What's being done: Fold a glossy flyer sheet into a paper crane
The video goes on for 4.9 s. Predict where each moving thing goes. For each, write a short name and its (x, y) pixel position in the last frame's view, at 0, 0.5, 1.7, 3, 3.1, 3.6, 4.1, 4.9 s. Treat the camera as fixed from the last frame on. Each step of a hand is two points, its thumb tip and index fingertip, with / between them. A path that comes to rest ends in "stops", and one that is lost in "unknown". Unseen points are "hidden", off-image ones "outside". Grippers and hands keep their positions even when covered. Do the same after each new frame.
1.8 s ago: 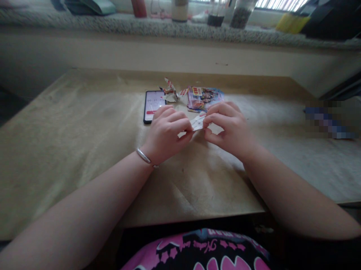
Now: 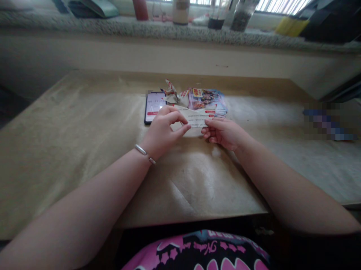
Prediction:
left hand: (188, 126)/(185, 125) (183, 121)/(180, 111) (182, 121)/(186, 123) (198, 129)/(192, 123) (198, 130)/(192, 123) (197, 131)/(192, 122) (196, 136)/(193, 123) (196, 137)/(195, 123)
right hand: (203, 122)/(203, 124) (199, 126)/(199, 127) (205, 122)/(199, 122) (196, 125)/(200, 125) (196, 123)/(200, 124) (192, 130)/(198, 124) (194, 136)/(198, 124) (196, 139)/(194, 125)

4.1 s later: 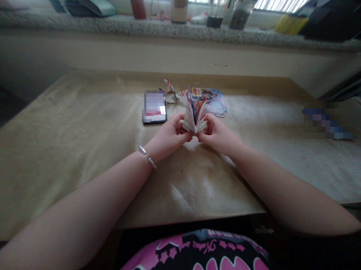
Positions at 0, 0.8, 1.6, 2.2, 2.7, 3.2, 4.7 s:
folded white and red flyer sheet: (195, 121) (194, 122) (193, 123) (192, 124) (193, 125) (192, 126) (194, 132)
left hand: (195, 136)/(192, 123) (195, 137)/(194, 123) (194, 137)/(194, 123) (196, 125)/(190, 123) (199, 123)/(190, 125) (196, 124)/(189, 123) (196, 130)/(195, 129)
right hand: (193, 136)/(197, 124) (195, 139)/(193, 126) (192, 139)/(194, 124) (194, 128)/(198, 127) (195, 127)/(200, 128) (194, 127)/(199, 127) (197, 129)/(199, 130)

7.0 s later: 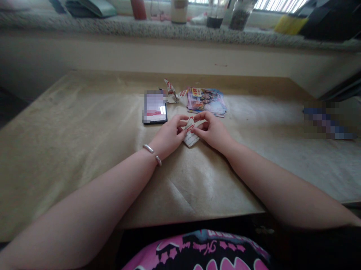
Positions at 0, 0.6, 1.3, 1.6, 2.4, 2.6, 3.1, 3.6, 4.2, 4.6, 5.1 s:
left hand: (188, 132)/(191, 121) (187, 134)/(190, 126) (185, 137)/(186, 138) (184, 137)/(184, 139) (184, 136)/(187, 135) (184, 136)/(188, 134) (184, 136)/(187, 138) (186, 137)/(191, 135) (186, 136)/(187, 138) (186, 142)/(195, 136) (184, 151)/(195, 141)
right hand: (191, 130)/(194, 123) (190, 134)/(186, 126) (190, 142)/(185, 125) (191, 141)/(186, 125) (194, 135)/(190, 130) (193, 134)/(188, 128) (193, 132)/(186, 126) (195, 130)/(188, 125) (194, 129)/(185, 122) (194, 131)/(187, 121) (195, 134)/(190, 121)

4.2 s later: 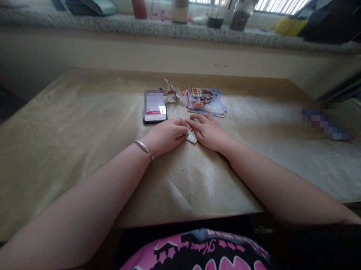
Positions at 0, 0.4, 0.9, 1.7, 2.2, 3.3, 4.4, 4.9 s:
left hand: (186, 136)/(187, 137) (186, 141)/(195, 135) (184, 150)/(195, 141) (180, 147)/(186, 140) (183, 142)/(184, 141) (182, 131)/(180, 133) (179, 132)/(176, 135) (179, 131)/(179, 135)
right hand: (194, 129)/(185, 121) (194, 131)/(187, 121) (195, 134)/(190, 120) (195, 130)/(190, 123) (192, 143)/(189, 137) (202, 136)/(201, 138) (200, 134)/(199, 136) (196, 134)/(194, 131)

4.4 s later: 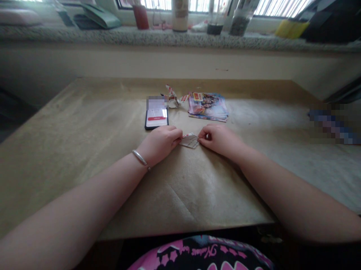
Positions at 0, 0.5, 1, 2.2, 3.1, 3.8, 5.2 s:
left hand: (180, 138)/(178, 142) (180, 138)/(180, 142) (178, 140)/(179, 143) (179, 140)/(177, 142) (175, 139)/(170, 144) (184, 146)/(185, 141) (179, 144)/(183, 146)
right hand: (201, 140)/(201, 142) (197, 141)/(195, 137) (196, 142)/(196, 142) (203, 141)/(203, 143) (197, 141)/(198, 144) (195, 139)/(197, 139) (196, 141)/(194, 144)

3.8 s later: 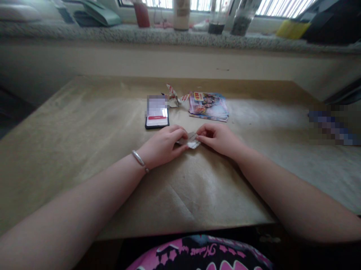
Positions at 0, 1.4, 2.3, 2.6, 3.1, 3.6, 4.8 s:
left hand: (185, 146)/(186, 141) (180, 143)/(183, 145) (175, 146)/(181, 148) (175, 146)/(181, 148) (178, 143)/(185, 146) (180, 145)/(184, 145) (182, 148)/(190, 145)
right hand: (197, 139)/(198, 139) (197, 141)/(194, 143) (201, 141)/(195, 145) (202, 141)/(196, 141) (199, 141)/(192, 138) (198, 146)/(198, 142) (195, 139)/(190, 130)

